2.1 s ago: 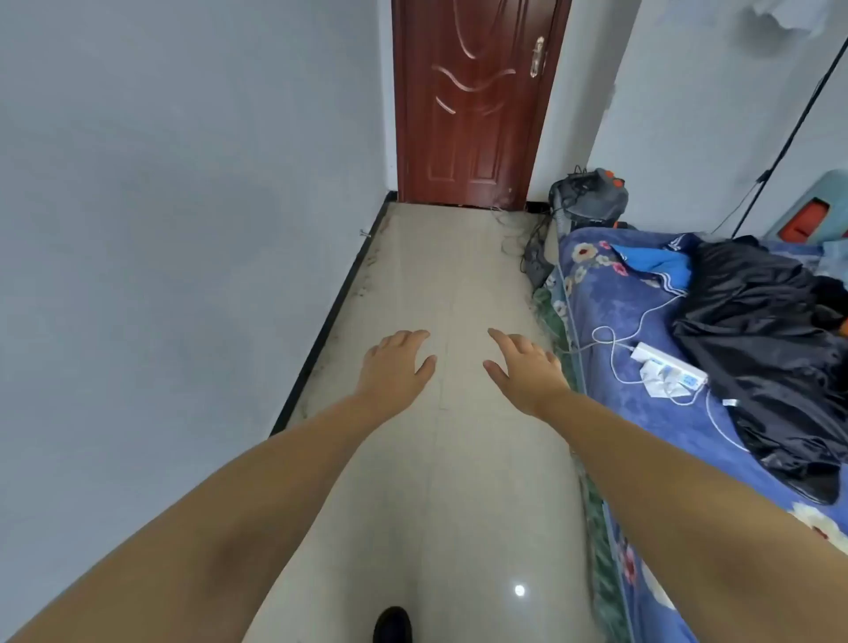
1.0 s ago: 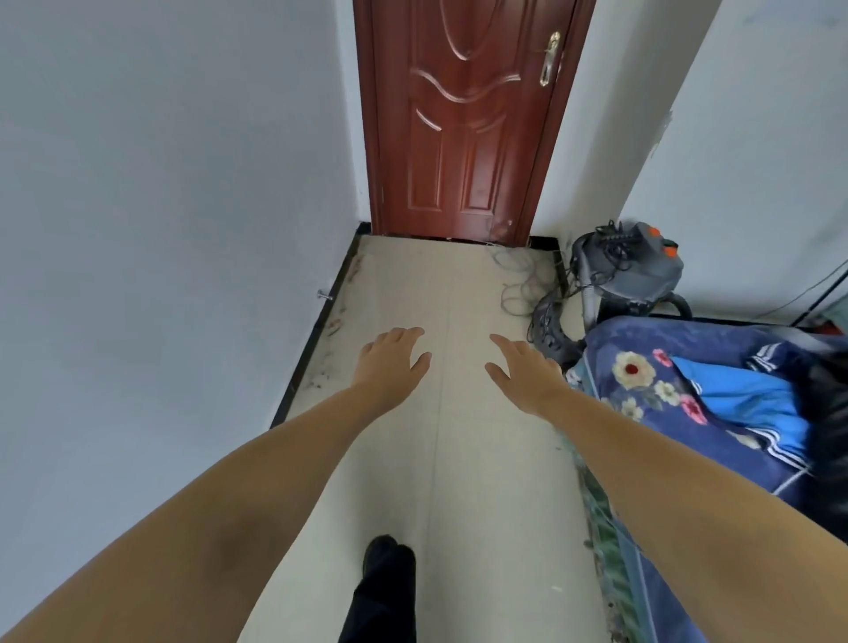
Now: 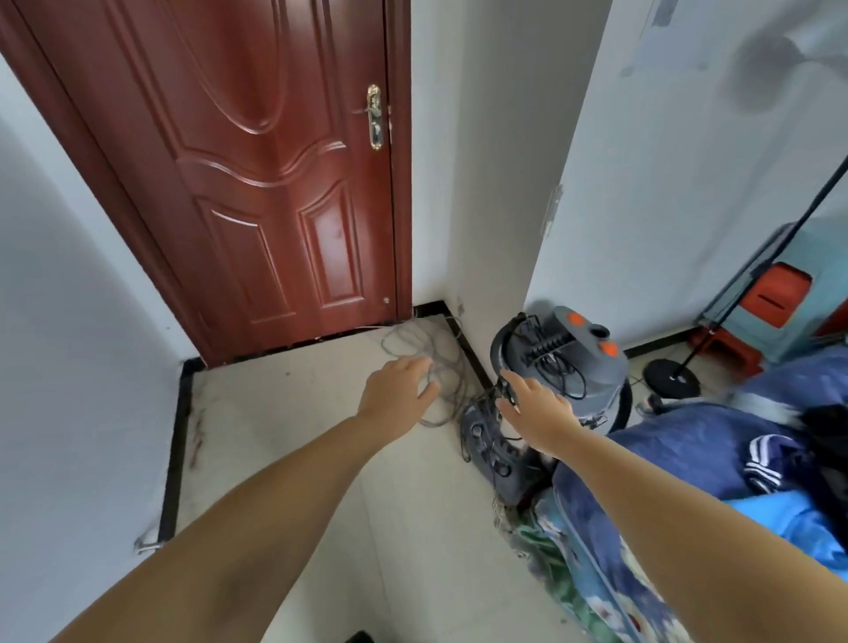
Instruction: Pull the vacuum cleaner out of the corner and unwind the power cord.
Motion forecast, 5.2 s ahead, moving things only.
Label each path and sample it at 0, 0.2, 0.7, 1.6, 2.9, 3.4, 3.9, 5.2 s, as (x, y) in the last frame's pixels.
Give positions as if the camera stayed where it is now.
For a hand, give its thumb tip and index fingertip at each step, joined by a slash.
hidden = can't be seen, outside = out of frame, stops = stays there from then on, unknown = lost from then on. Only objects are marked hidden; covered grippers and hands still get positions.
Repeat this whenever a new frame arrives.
grey canister vacuum cleaner: (566, 371) (566, 371) (566, 371) (563, 366) (469, 412) (441, 474) (415, 556) outside
black power cord with plug: (550, 358) (550, 358) (550, 358) (540, 346) (433, 399) (401, 486) (376, 616) outside
ribbed vacuum hose with black and orange handle: (502, 355) (502, 355) (502, 355) (502, 355) (426, 458) (430, 570) outside outside
left hand: (433, 378)/(429, 357) (447, 332)/(447, 317) (519, 308)/(524, 301) (543, 347)/(544, 351) (441, 404)/(443, 406) (420, 495)/(419, 489) (402, 623)/(397, 603) outside
right hand: (498, 398)/(502, 370) (499, 357)/(507, 337) (558, 333)/(571, 328) (563, 349)/(554, 355) (460, 405)/(457, 421) (438, 478)/(435, 497) (415, 582)/(419, 602) outside

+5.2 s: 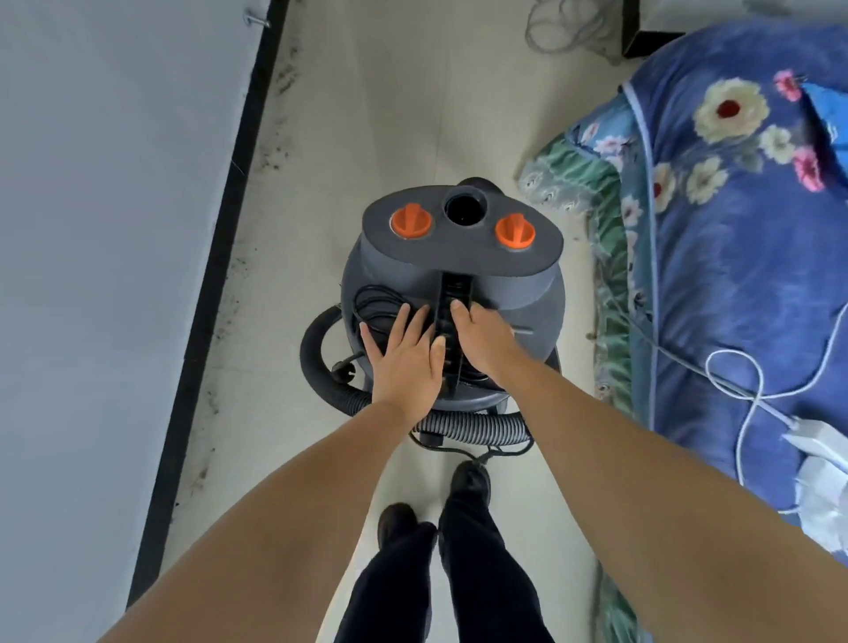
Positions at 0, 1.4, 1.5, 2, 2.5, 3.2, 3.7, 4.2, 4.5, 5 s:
grey canister vacuum cleaner: (456, 289) (432, 565) (422, 572) (422, 572) (422, 572) (422, 572) (422, 572) (422, 572) (418, 579) (416, 589)
black power cord with plug: (398, 325) outside outside outside outside outside outside outside outside outside
ribbed vacuum hose with black and orange handle: (444, 424) outside outside stops
left hand: (438, 336)/(433, 319) outside outside outside outside outside outside outside outside outside
right hand: (459, 301)/(454, 319) outside outside outside outside outside outside outside outside outside

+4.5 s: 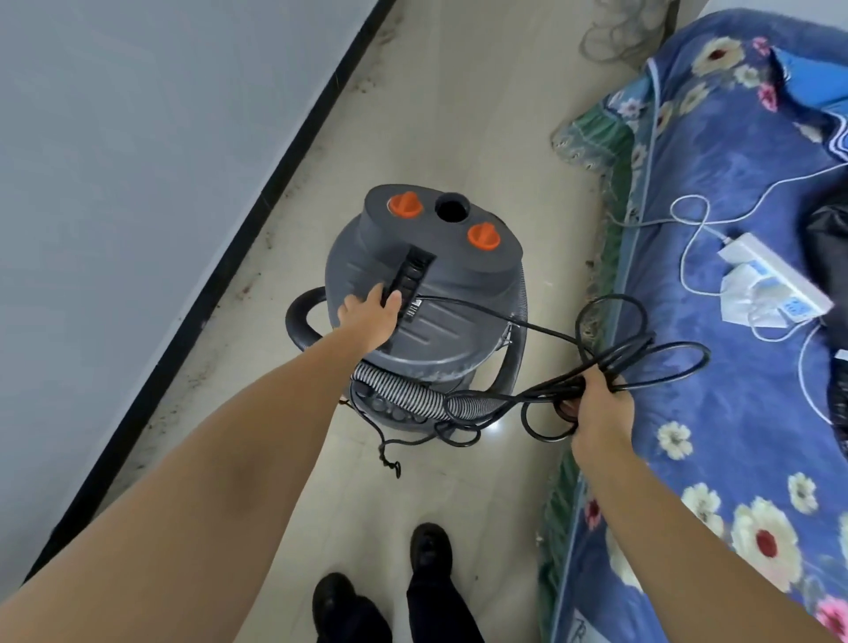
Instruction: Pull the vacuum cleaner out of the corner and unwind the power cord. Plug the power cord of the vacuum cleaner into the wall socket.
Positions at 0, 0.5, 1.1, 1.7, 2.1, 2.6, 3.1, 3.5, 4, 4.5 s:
black power cord with plug: (590, 378) (587, 421) (608, 411) outside hidden hidden hidden outside outside (61, 625)
left hand: (394, 293)/(379, 284) (413, 315)/(400, 296) (478, 338)/(486, 349) (493, 448)/(543, 493) unknown
right hand: (587, 366)/(584, 371) (569, 420)/(567, 423) (598, 393)/(594, 391) outside outside outside outside outside outside outside

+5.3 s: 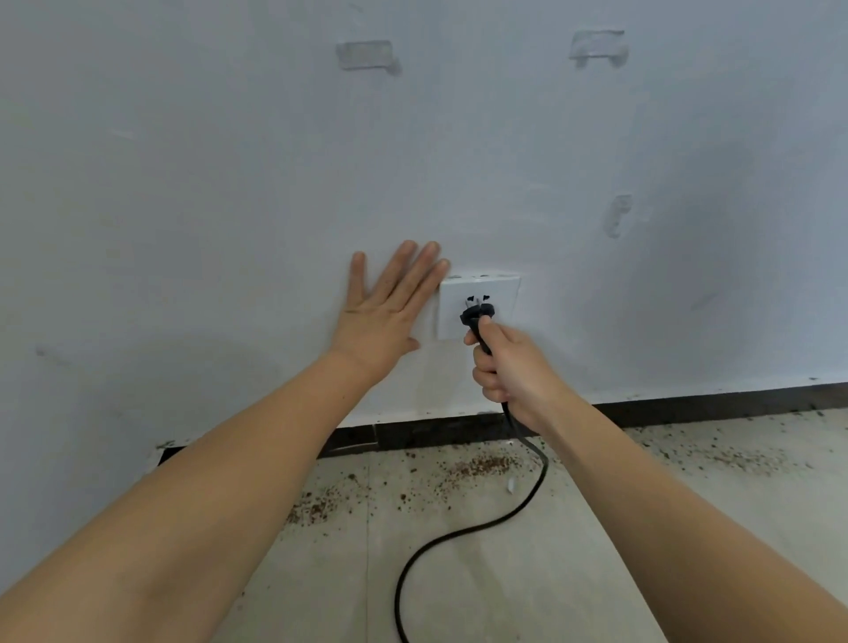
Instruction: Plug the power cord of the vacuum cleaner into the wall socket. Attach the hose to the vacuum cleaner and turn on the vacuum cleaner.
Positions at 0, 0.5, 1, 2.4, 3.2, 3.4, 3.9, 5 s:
black power cord with plug: (530, 484) (518, 479) (511, 492) outside stops
right hand: (483, 317)/(469, 342) (481, 304)/(467, 325) (476, 298)/(461, 319) unknown

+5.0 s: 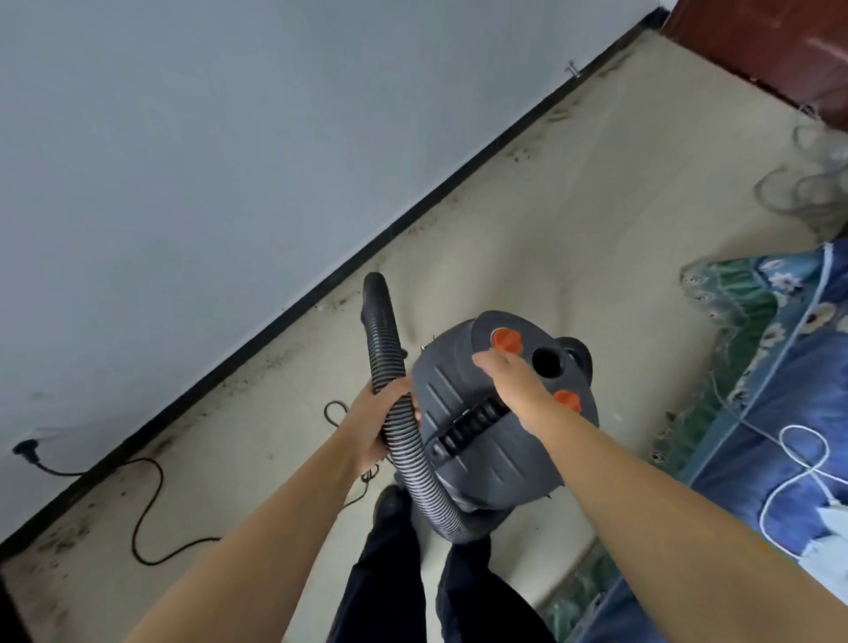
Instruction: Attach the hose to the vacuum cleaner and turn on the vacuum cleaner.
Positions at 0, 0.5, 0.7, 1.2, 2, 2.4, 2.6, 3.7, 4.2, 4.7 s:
ribbed vacuum hose with black and orange handle: (400, 424) (522, 436) (579, 445) (633, 572) outside outside outside (562, 572) (560, 561) (545, 625)
left hand: (416, 384)/(407, 385) (574, 520)/(558, 479) (522, 429)/(538, 438) (629, 399)/(624, 434) (486, 403)/(516, 411) (492, 405)/(490, 447) (416, 421)/(417, 450) (451, 453)/(461, 478) (459, 435)/(465, 460) (457, 453)/(466, 483)
right hand: (485, 354)/(473, 357) (457, 345)/(463, 357) (533, 439)/(522, 417) outside outside/(611, 628) outside outside (568, 410)/(558, 395) (560, 399)/(564, 393) (477, 405)/(483, 414)

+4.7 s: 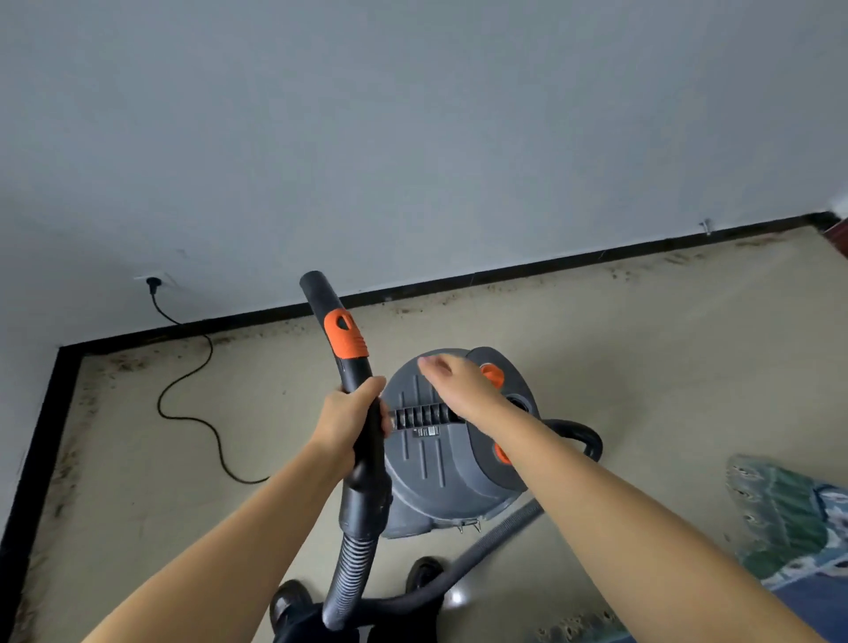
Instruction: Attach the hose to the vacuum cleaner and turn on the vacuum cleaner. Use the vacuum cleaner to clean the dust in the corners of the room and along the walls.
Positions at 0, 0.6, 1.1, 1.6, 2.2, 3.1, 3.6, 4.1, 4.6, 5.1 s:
ribbed vacuum hose with black and orange handle: (364, 497) (82, 512) outside outside (35, 609) (134, 606) outside outside outside outside
left hand: (386, 383)/(379, 402) (145, 506)/(127, 484) outside outside (75, 586)/(65, 593) (151, 586)/(150, 590) (132, 619)/(139, 617) (127, 642)/outside outside outside
right hand: (418, 360)/(423, 380) outside outside outside outside (94, 637)/(95, 632) outside outside outside outside

